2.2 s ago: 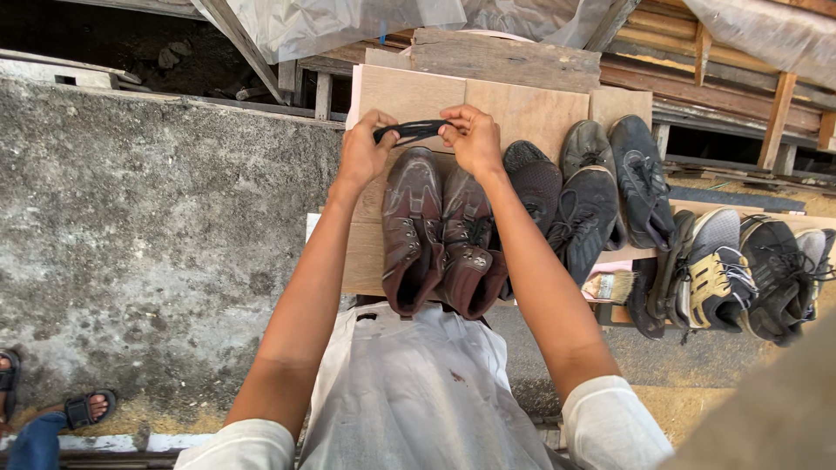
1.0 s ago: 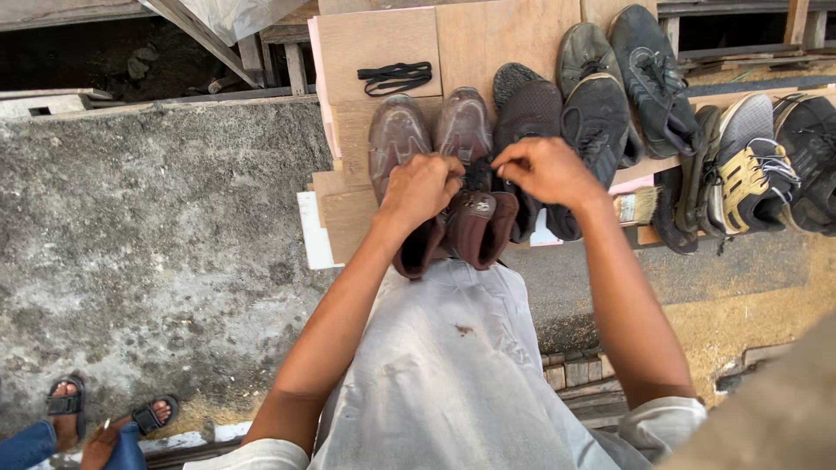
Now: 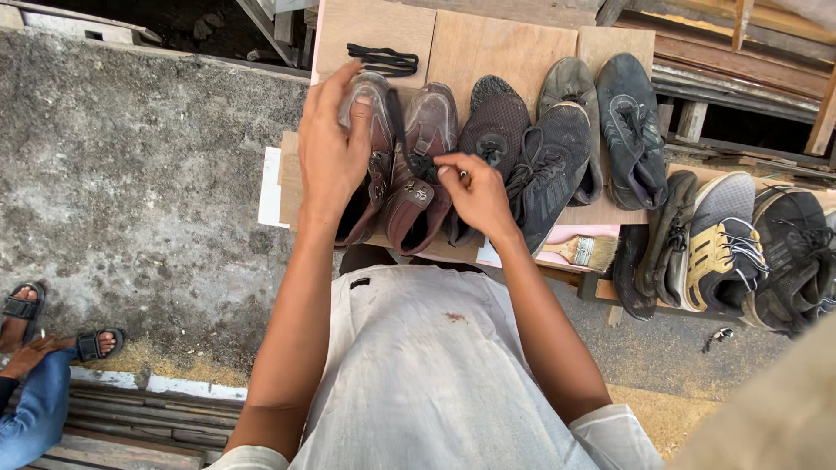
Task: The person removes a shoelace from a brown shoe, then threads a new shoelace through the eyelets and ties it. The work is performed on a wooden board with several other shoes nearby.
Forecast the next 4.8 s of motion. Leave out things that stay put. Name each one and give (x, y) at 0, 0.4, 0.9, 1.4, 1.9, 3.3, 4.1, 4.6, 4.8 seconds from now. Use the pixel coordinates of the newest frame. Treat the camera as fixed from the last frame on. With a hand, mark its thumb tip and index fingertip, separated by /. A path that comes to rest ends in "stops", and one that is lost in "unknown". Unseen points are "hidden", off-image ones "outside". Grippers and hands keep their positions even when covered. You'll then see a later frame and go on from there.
long black shoelace: (423, 166) (418, 169) (423, 178) (419, 176) (423, 178) (439, 171) (431, 177) (425, 186) (434, 177)
left hand: (369, 102)/(367, 83) (424, 192)/(414, 178) (420, 193)/(411, 179) (411, 175)/(411, 178) (412, 185)/(407, 174) (419, 185)/(410, 185) (410, 183)/(410, 177) (405, 176)/(405, 186) (416, 176)/(409, 189)
right hand: (439, 175)/(438, 163) (430, 189)/(430, 182) (434, 185)/(437, 182) (434, 184)/(434, 184) (438, 179)/(432, 175) (481, 181)/(496, 166) (449, 203)/(450, 195) (447, 203)/(447, 195) (442, 201)/(444, 194)

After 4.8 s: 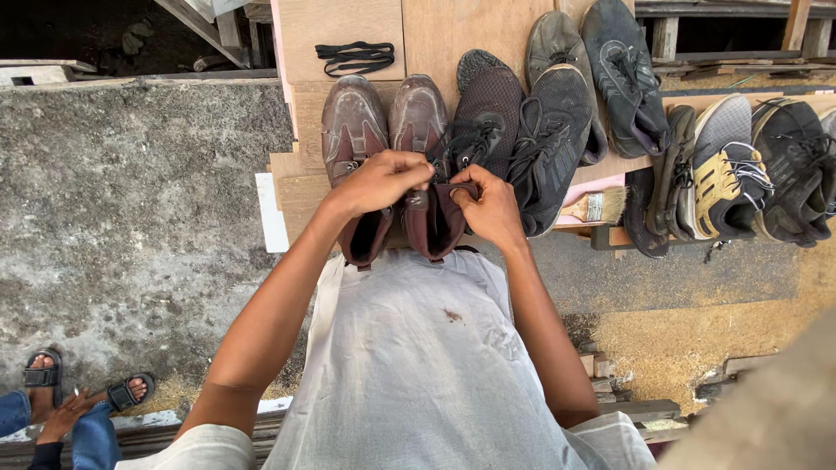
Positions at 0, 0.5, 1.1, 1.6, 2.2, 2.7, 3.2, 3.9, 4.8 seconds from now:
long black shoelace: (435, 163) (415, 167) (391, 166) (394, 165) (423, 160) (426, 163) (432, 163) (444, 160) (429, 167)
left hand: (427, 172)/(420, 186) (380, 155)/(390, 166) (300, 147)/(303, 161) (279, 178)/(283, 193) (451, 218)/(408, 173) (423, 184)/(409, 184) stops
right hand: (456, 193)/(457, 184) (456, 192)/(457, 184) (457, 189)/(457, 182) (459, 183)/(461, 180) (441, 190)/(431, 174) (450, 182)/(446, 176) (460, 178)/(455, 177) (533, 120)/(532, 119) (461, 186)/(462, 189)

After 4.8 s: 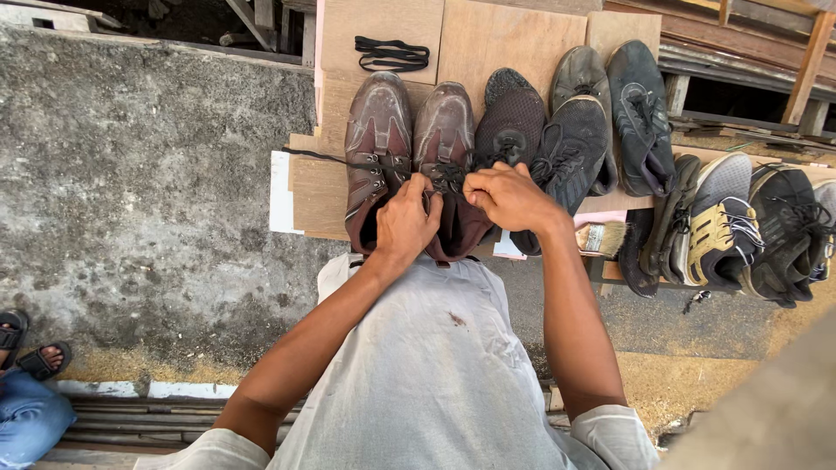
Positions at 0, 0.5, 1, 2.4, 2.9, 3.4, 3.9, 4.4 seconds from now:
left hand: (438, 193)/(425, 188) (435, 191)/(424, 181) (432, 195)/(428, 175) (438, 179)/(443, 172) (444, 176)/(444, 170) (440, 186)/(442, 177) (435, 178)/(437, 180) (442, 174)/(443, 171)
right hand: (475, 198)/(475, 201) (475, 173)/(467, 176) (453, 192)/(450, 188) (460, 201)/(468, 181) (474, 195)/(475, 193) (468, 197)/(470, 193) (462, 187)/(467, 188) (461, 192)/(467, 191)

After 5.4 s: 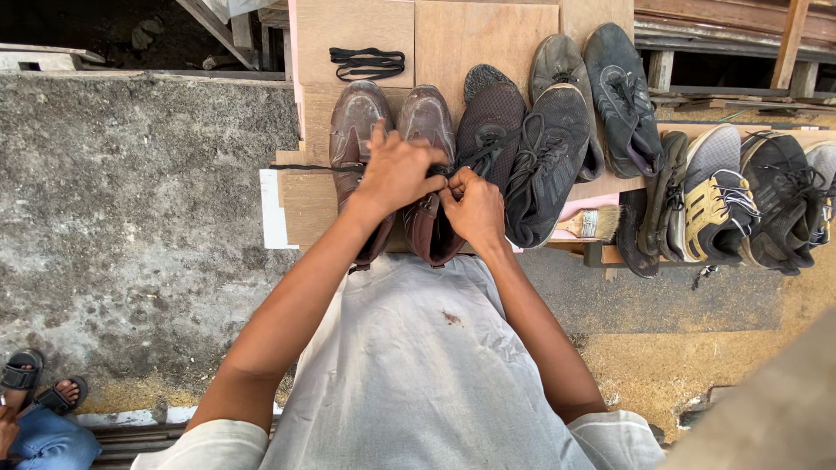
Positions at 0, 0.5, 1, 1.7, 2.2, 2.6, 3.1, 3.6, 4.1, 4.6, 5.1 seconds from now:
long black shoelace: (438, 171) (411, 171) (435, 175) (435, 180) (422, 177) (438, 179) (432, 179) (436, 183) (437, 180) stops
left hand: (439, 185)/(439, 164) (377, 159)/(377, 159) (426, 177)/(425, 171) (428, 185)/(430, 172) (403, 176)/(403, 172) (428, 185)/(423, 176) (420, 183)/(418, 180) stops
right hand: (442, 190)/(451, 187) (446, 187)/(453, 188) (443, 188)/(452, 188) (441, 193)/(447, 180) (440, 194)/(443, 183) (439, 194)/(448, 177) (439, 176)/(441, 174) (440, 197)/(448, 179) stops

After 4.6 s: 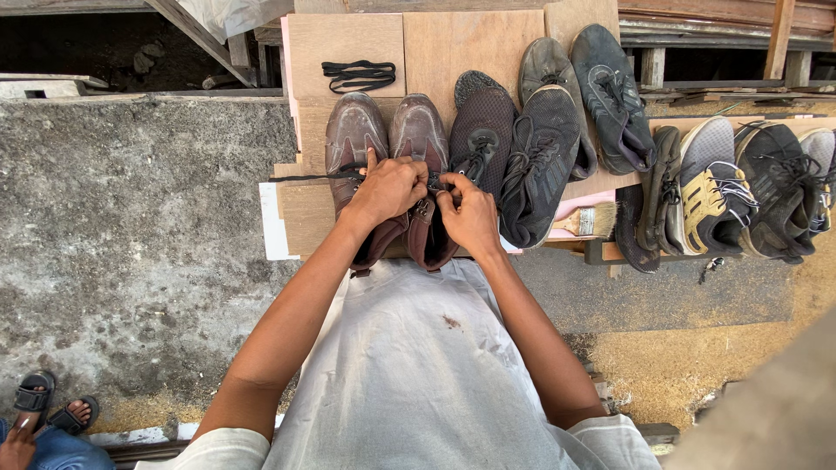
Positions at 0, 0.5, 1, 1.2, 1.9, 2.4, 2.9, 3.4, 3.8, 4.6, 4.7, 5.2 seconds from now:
long black shoelace: (434, 181) (432, 179) (429, 182) (429, 183) (426, 183) (414, 175) (412, 176) (412, 181) (407, 181) (403, 179) (404, 181) (431, 175)
left hand: (419, 188)/(417, 185) (419, 185)/(418, 184) (419, 189)/(420, 185) (416, 193)/(418, 184) (410, 180)/(418, 179) (388, 157)/(398, 159) (436, 235)/(417, 187) (410, 202)/(396, 195) (410, 199)/(396, 194) (419, 204)/(400, 191) (417, 204)/(400, 191) (410, 197)/(401, 194)
right hand: (443, 194)/(443, 180) (440, 187)/(442, 184) (439, 187)/(438, 191) (440, 188)/(437, 189) (435, 185)/(437, 188) (450, 193)/(458, 194) (434, 189)/(431, 179) (441, 189)/(440, 184) (430, 184)/(420, 172) (421, 188)/(417, 174) (421, 187)/(419, 176) (518, 144)/(516, 137)

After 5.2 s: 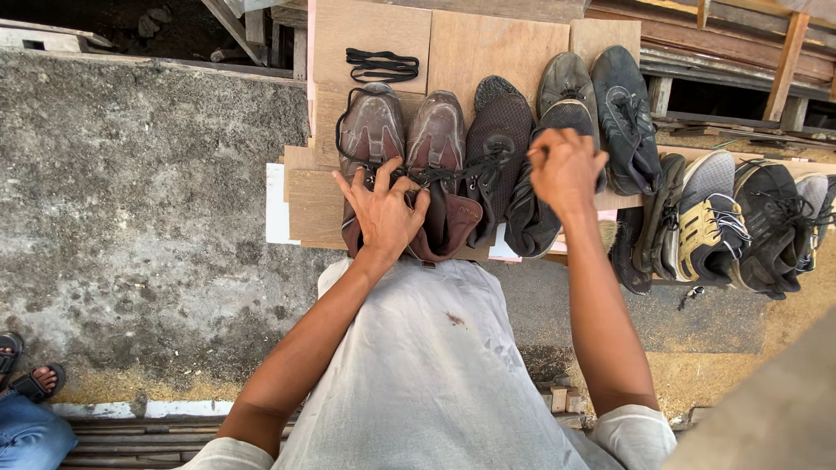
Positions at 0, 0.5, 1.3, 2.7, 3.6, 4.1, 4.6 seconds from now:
long black shoelace: (444, 174) (421, 179) (430, 180) (446, 180) (428, 170) (431, 162) (448, 186)
left hand: (422, 193)/(413, 190) (422, 193)/(411, 188) (425, 193)/(411, 189) (431, 176)/(431, 176) (412, 156)/(415, 147) (412, 127)/(408, 129) (441, 186)/(439, 177)
right hand: (534, 152)/(533, 145) (435, 184)/(434, 177) (445, 184)/(445, 175) (450, 195)/(459, 194) (456, 196)/(461, 195) (456, 196)/(464, 190) (456, 196)/(467, 185)

